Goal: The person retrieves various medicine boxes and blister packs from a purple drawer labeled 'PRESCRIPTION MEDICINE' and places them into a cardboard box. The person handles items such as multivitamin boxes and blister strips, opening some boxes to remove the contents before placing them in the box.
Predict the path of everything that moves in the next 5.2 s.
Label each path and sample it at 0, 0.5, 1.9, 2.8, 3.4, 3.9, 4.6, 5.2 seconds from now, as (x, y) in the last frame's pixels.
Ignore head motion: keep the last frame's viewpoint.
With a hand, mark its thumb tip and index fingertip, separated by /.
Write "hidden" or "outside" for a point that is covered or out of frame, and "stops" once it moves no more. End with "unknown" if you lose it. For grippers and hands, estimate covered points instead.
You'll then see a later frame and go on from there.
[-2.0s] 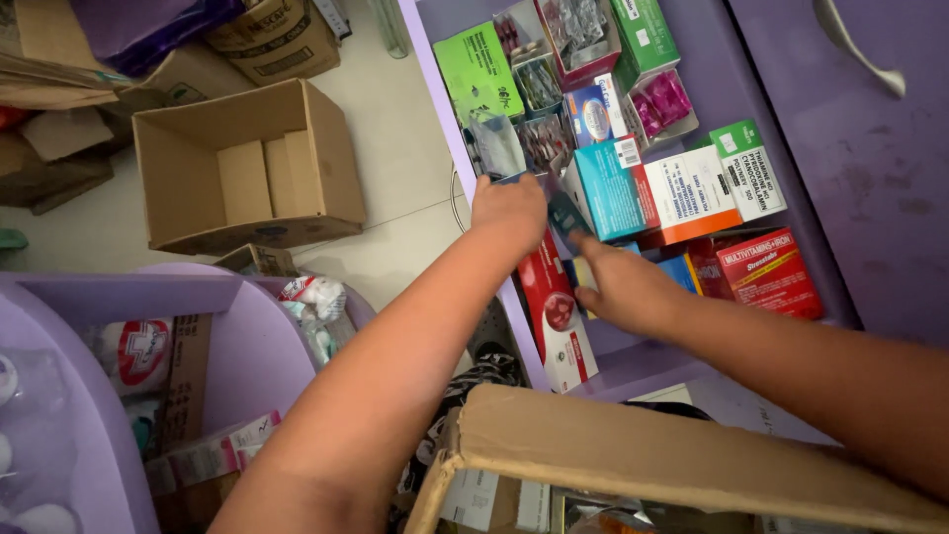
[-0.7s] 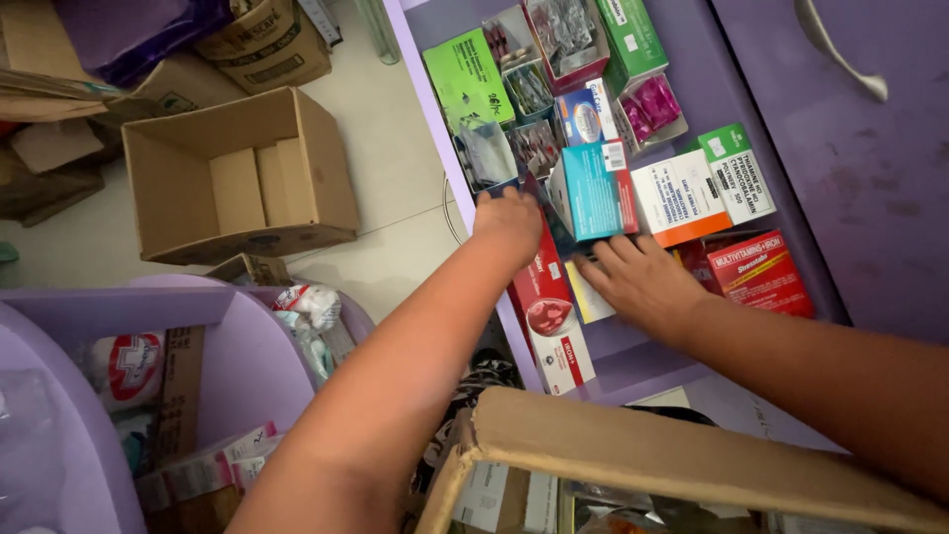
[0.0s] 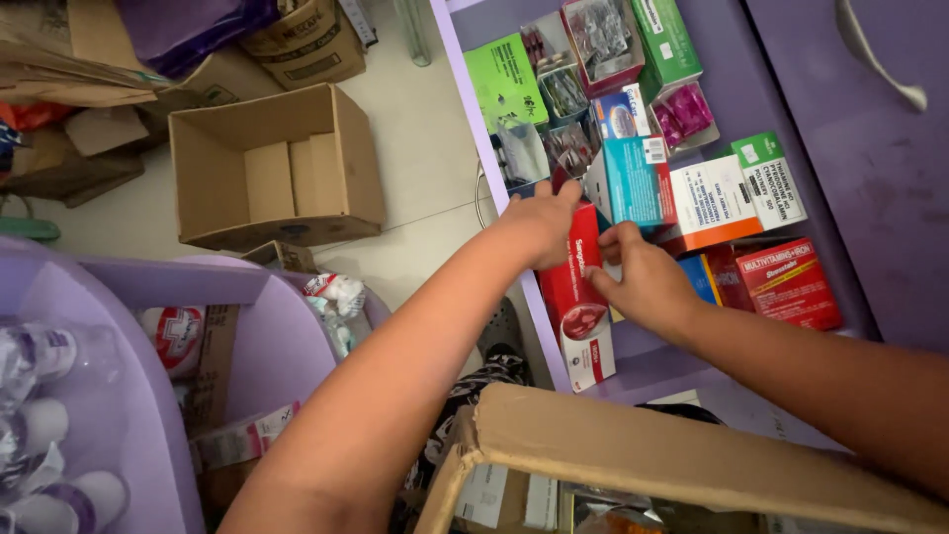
red Sangobion medicine box: (575, 274) (580, 283) (595, 367) (596, 342) stops
teal Neurogen-E multivitamins box: (632, 182) (632, 182) (632, 182) (618, 198) (611, 213) (644, 184) (690, 77) hidden
left hand: (559, 254)/(571, 193) (556, 257)/(577, 212) (588, 304)/(568, 296) (562, 216)/(591, 160) (596, 204)/(593, 147) (610, 147)/(609, 123) (609, 55)/(560, 23) unknown
right hand: (593, 274)/(606, 239) (584, 280)/(593, 199) (589, 358)/(590, 325) (595, 247)/(653, 147) (629, 237)/(666, 139) (721, 108)/(703, 90) (712, 73)/(688, 53) unknown

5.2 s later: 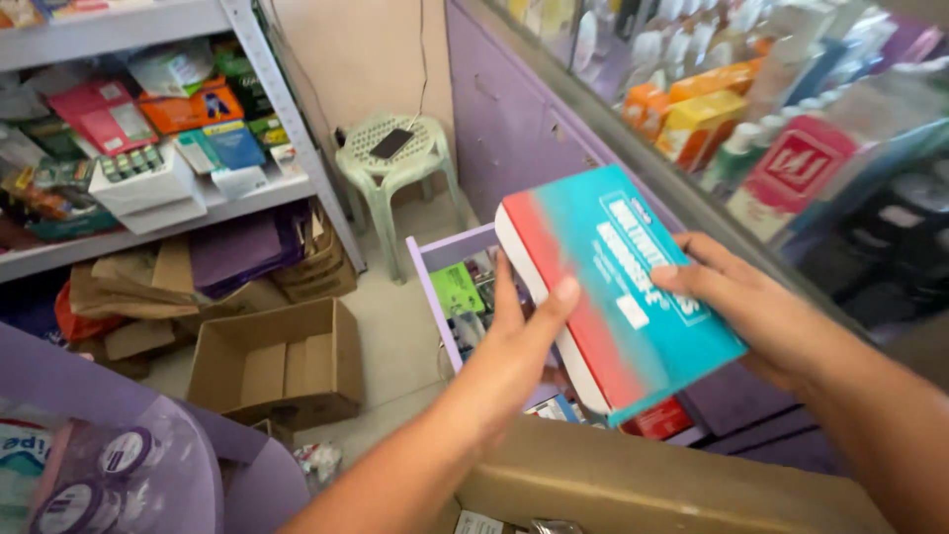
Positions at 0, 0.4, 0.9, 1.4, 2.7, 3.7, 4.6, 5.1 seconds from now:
teal Neurogen-E multivitamins box: (617, 291) (806, 509) outside outside outside outside outside outside
left hand: (567, 285)/(504, 245) outside/(596, 351) outside/(815, 482) outside outside outside outside outside
right hand: (660, 274)/(642, 259) (909, 447)/(812, 391) outside outside outside outside outside outside

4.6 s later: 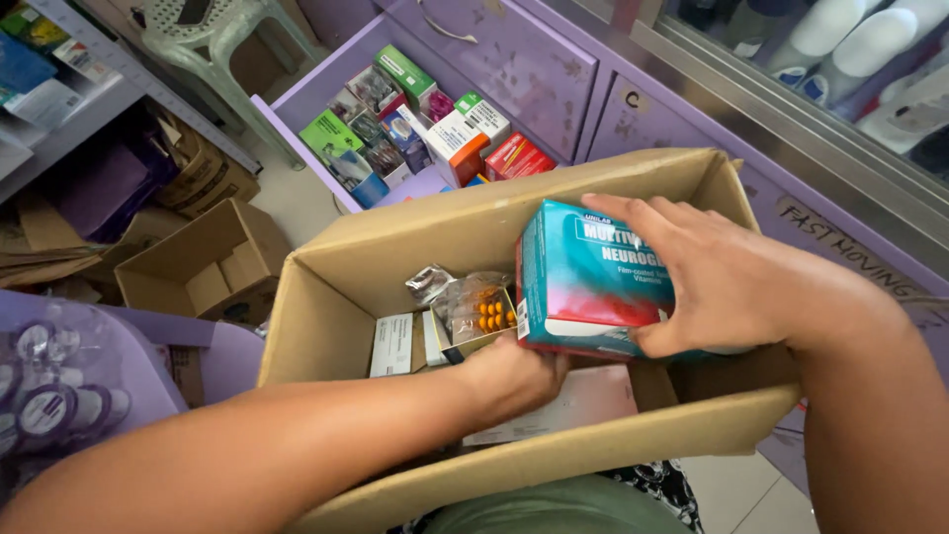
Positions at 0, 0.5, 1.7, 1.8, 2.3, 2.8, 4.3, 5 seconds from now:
teal Neurogen-E multivitamins box: (611, 282) (611, 283) (596, 300) (610, 300) (597, 301) stops
small white and blue Natalac box: hidden hidden (554, 345) (568, 324) (559, 318) (578, 334) (518, 261) (524, 243)
blister pack of green capsules: hidden hidden hidden (565, 321) (553, 305) (576, 323) hidden (536, 221)
left hand: (538, 375)/(547, 350) (546, 429)/(549, 410) (531, 373)/(540, 346) (528, 335)/(541, 323) (513, 304)/(526, 303) (554, 360)/(547, 297) (515, 279)/(491, 246) (518, 267)/(510, 222)
right hand: (638, 339)/(589, 189) (644, 348)/(589, 213) (633, 337)/(612, 291) (631, 334)/(610, 296) (603, 336)/(570, 258) (618, 349)/(615, 307) (539, 248)/(537, 225) (561, 222)/(554, 212)

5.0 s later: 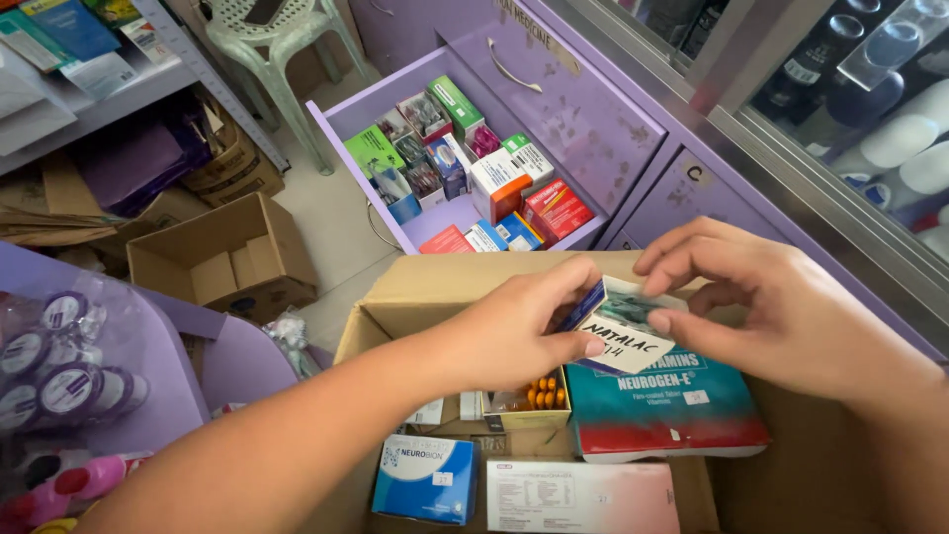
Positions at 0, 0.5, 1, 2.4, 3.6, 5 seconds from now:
small white and blue Natalac box: (615, 328) (610, 314) (612, 273) (595, 249) (644, 301) (581, 390)
blister pack of green capsules: (632, 309) (635, 301) (637, 266) (659, 223) (810, 255) (660, 424)
blister pack of green capsules: hidden hidden hidden hidden (800, 244) (668, 438)
blister pack of green capsules: hidden hidden hidden hidden (810, 233) (674, 432)
left hand: (602, 350)/(598, 300) (604, 337)/(588, 291) (630, 326)/(594, 184) (605, 288)/(600, 177) (646, 332)/(644, 267) (564, 400)/(594, 350)
right hand: (665, 318)/(655, 304) (661, 330)/(650, 296) (651, 299)/(657, 261) (686, 237)/(699, 210) (904, 266)/(908, 211) (657, 452)/(662, 379)

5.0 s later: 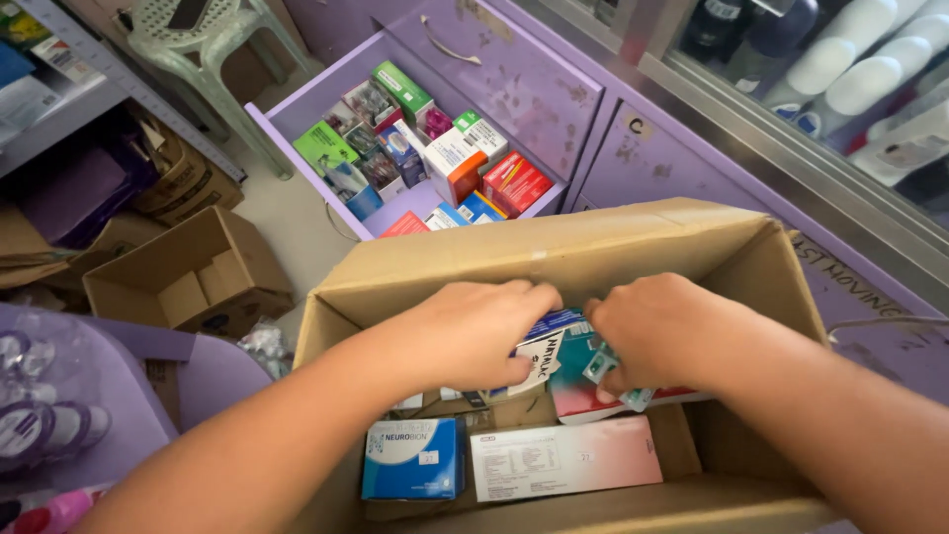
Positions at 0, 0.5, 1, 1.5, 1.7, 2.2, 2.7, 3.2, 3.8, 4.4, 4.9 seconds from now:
small white and blue Natalac box: (537, 353) (499, 390) (524, 392) (557, 393) (574, 390) (574, 309) (558, 320) (573, 319) (563, 306) stops
blister pack of green capsules: (617, 374) hidden hidden hidden hidden (627, 340) (627, 340) (627, 340) (627, 340) (641, 327) (634, 311)
blister pack of green capsules: (621, 378) (630, 367) (638, 356) stops
left hand: (521, 364)/(545, 312) (494, 397)/(504, 368) (510, 449)/(522, 344) (498, 405)/(519, 341) (519, 387)/(517, 330) (524, 345)/(509, 327) (528, 367)/(516, 348) (534, 361)/(530, 348) (505, 338)/(520, 326) (564, 382)/(569, 375) (565, 393)/(600, 350)
right hand: (617, 401)/(617, 331) (575, 405)/(565, 343) (542, 400)/(569, 383) (580, 373)/(580, 357) (571, 364)/(586, 351) (604, 322)/(577, 277) (581, 319)/(546, 306) (617, 302)/(615, 298) (587, 301)/(588, 290) (656, 317)/(646, 308) (690, 339)/(663, 309)

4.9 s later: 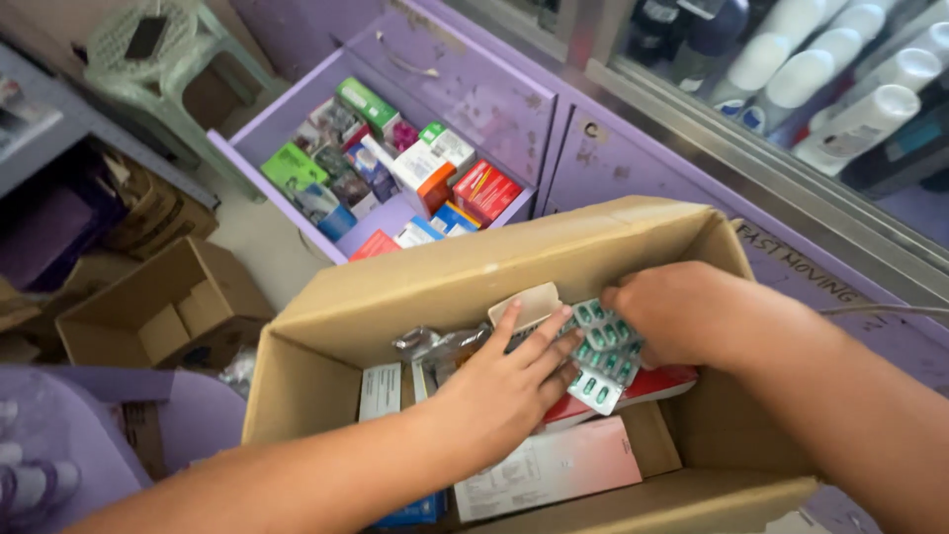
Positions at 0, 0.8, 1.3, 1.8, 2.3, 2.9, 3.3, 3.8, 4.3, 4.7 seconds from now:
blister pack of green capsules: (599, 322) (598, 337) (612, 331) (596, 272) (544, 246) (546, 233) (530, 206) (490, 233) (502, 252) (505, 254)
left hand: (536, 409)/(567, 363) (533, 415)/(575, 367) (548, 405)/(587, 369) (571, 328)/(540, 237) (530, 293)/(484, 167) (505, 309)/(488, 193) (484, 280)/(465, 190) (460, 269)/(440, 173) (465, 284)/(439, 212) (476, 295)/(433, 229)
right hand: (654, 346)/(627, 317) (624, 337)/(608, 312) (642, 319)/(629, 303) (622, 298)/(601, 251) (537, 246)/(545, 247) (563, 211)/(545, 218) (555, 224)/(546, 205) (548, 270)/(522, 201) (546, 304)/(540, 230) (540, 313)/(558, 227)

